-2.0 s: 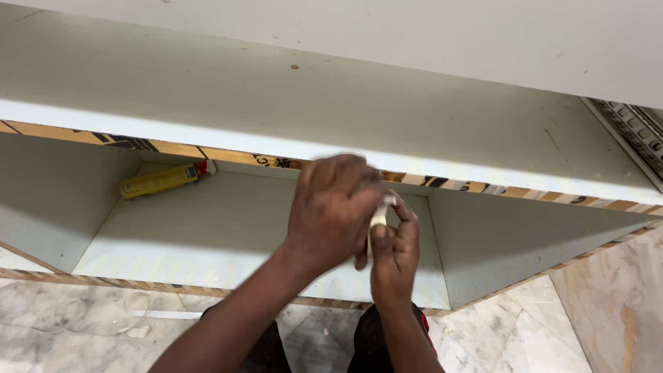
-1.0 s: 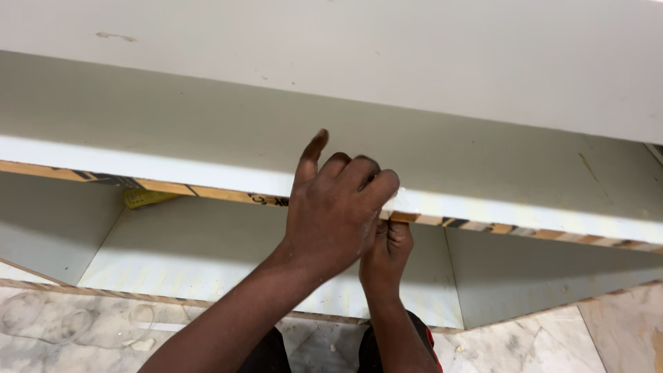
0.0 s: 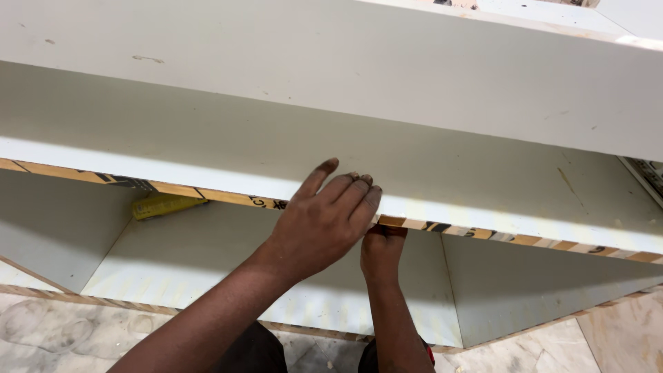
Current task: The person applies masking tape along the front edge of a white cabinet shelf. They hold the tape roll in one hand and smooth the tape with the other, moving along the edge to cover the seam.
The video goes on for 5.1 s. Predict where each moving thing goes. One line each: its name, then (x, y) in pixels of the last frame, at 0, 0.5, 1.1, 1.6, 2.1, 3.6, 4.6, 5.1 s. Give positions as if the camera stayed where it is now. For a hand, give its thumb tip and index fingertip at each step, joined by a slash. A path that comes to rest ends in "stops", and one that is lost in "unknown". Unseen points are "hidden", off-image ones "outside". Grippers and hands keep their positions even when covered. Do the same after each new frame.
roll of cream masking tape: hidden hidden hidden (325, 265) (302, 276) (327, 280) (367, 262) (361, 264)
left hand: (366, 208)/(370, 189) (371, 198)/(370, 185) (359, 250)/(356, 226) (347, 307)/(351, 304) (337, 299)/(335, 294) (330, 299)/(332, 297) (341, 312)/(336, 302) (328, 303)/(332, 308)
right hand: (373, 223)/(372, 213) (375, 191)/(365, 184) (340, 264)/(343, 241) (347, 303)/(334, 245) (350, 302)/(321, 275) (370, 305)/(333, 256) (342, 300)/(367, 244) (361, 314)/(368, 245)

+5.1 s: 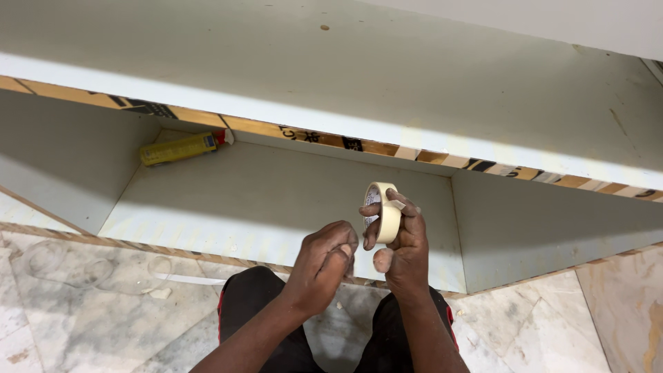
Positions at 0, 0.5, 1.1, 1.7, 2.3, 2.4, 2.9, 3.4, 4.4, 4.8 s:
roll of cream masking tape: (381, 212) (372, 214) (389, 210) (368, 214) (379, 211) (382, 209) (369, 209) (368, 212) (364, 210) (362, 212)
left hand: (344, 251)/(348, 256) (379, 259)/(376, 251) (365, 273)/(365, 264) (380, 256)/(376, 246) (373, 252)/(370, 245) (369, 264)/(369, 258) (379, 237)/(383, 236) (389, 240)/(399, 237) (378, 235)/(388, 234) (371, 231)/(371, 244)
right hand: (382, 264)/(389, 193) (397, 254)/(383, 193) (379, 230)/(398, 188) (401, 242)/(382, 191) (388, 243)/(391, 191) (395, 232)/(396, 189) (391, 237)/(381, 190) (396, 224)/(383, 193) (388, 238)/(372, 193) (369, 248)/(363, 192)

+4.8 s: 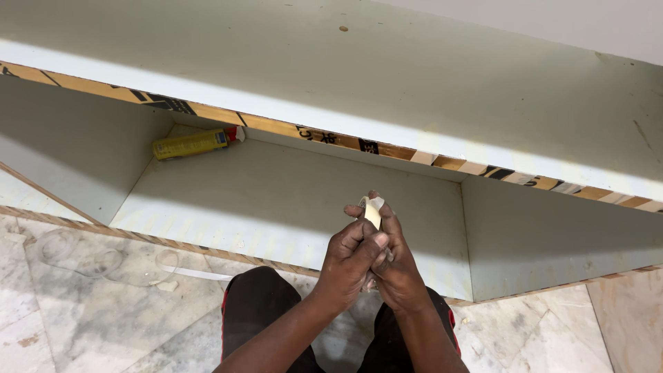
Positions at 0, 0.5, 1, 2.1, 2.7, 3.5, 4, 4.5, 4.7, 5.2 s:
roll of cream masking tape: (372, 217) (385, 216) (404, 217) (381, 197) (358, 202) hidden hidden (364, 177) (343, 184) (359, 213)
left hand: (380, 236)/(380, 250) (386, 249)/(399, 235) (396, 278)/(400, 256) (378, 180)/(380, 172) (378, 137)/(382, 128) (406, 134)/(382, 96) (371, 161)/(382, 123) (366, 137)/(368, 122) (356, 134)/(356, 123) (374, 151)/(392, 124)
right hand: (378, 254)/(373, 197) (423, 233)/(387, 191) (418, 216)/(411, 192) (375, 204)/(384, 184) (372, 177)/(351, 189) (385, 167)/(380, 159) (372, 163)/(370, 155) (374, 148)/(364, 149) (367, 140)/(357, 143) (348, 215)/(355, 183)

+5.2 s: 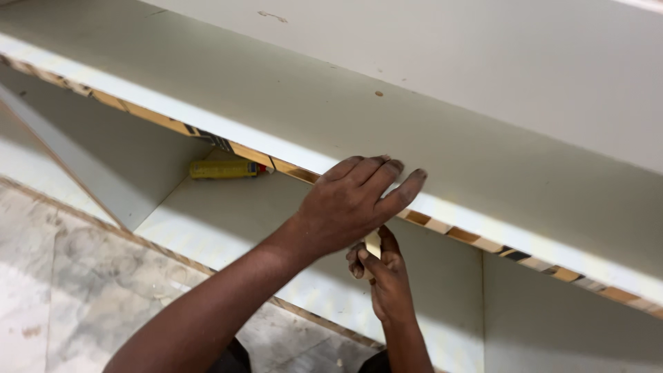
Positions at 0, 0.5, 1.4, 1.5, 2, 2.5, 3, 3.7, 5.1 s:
roll of cream masking tape: (372, 249) (364, 278) (342, 235) (346, 234) hidden hidden hidden (340, 249) (348, 219)
left hand: (395, 192)/(415, 171) (365, 283)/(355, 261) (372, 187)/(366, 172) (373, 187)/(371, 170) (370, 179)/(382, 167) (406, 170)/(392, 128) (377, 189)/(386, 171) (366, 200)/(394, 179) (376, 171)/(370, 162)
right hand: (361, 248)/(372, 219) (343, 299)/(402, 263) (357, 218)/(357, 207) (364, 216)/(358, 209) (373, 211)/(366, 207) (389, 188)/(381, 189) (381, 198)/(374, 195) (348, 224)/(347, 209) (363, 206)/(351, 203)

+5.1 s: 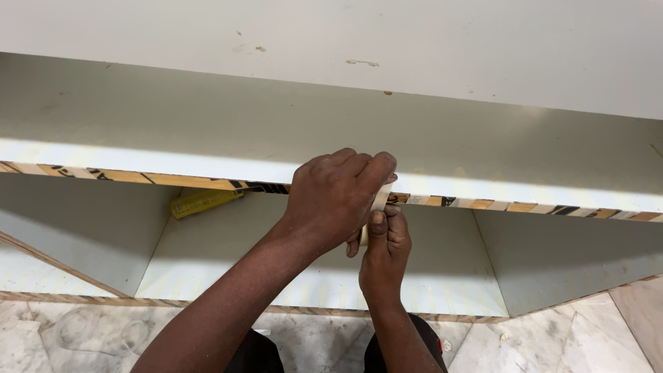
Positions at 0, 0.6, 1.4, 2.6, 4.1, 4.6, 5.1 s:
roll of cream masking tape: (366, 231) hidden hidden (359, 261) hidden hidden hidden
left hand: (385, 180)/(380, 173) (376, 174)/(381, 161) (363, 198)/(371, 176) (363, 249)/(372, 213) (344, 186)/(352, 171) (352, 146)/(335, 126) (338, 201)/(338, 172)
right hand: (378, 215)/(362, 214) (377, 212)/(367, 221) (364, 206)/(360, 197) (347, 263)/(354, 233) (357, 207)/(350, 216) (342, 200)/(339, 197) (344, 197)/(342, 193)

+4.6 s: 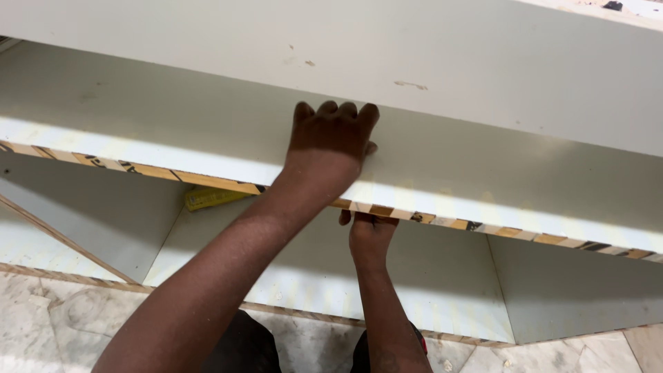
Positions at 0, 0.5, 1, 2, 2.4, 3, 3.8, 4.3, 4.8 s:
left hand: (379, 148)/(365, 127) (362, 200)/(366, 172) (362, 178)/(359, 171) (358, 187)/(355, 185) (369, 180)/(361, 176) (354, 172)/(353, 163) (397, 216)/(387, 174) (332, 188)/(340, 155) (334, 180)/(332, 163)
right hand: (360, 200)/(358, 197) (362, 197)/(360, 193) (343, 175)/(333, 177) (355, 233)/(358, 204) (357, 217)/(342, 221) (355, 211)/(348, 206) (329, 184)/(340, 169) (334, 188)/(329, 180) (339, 163)/(327, 166)

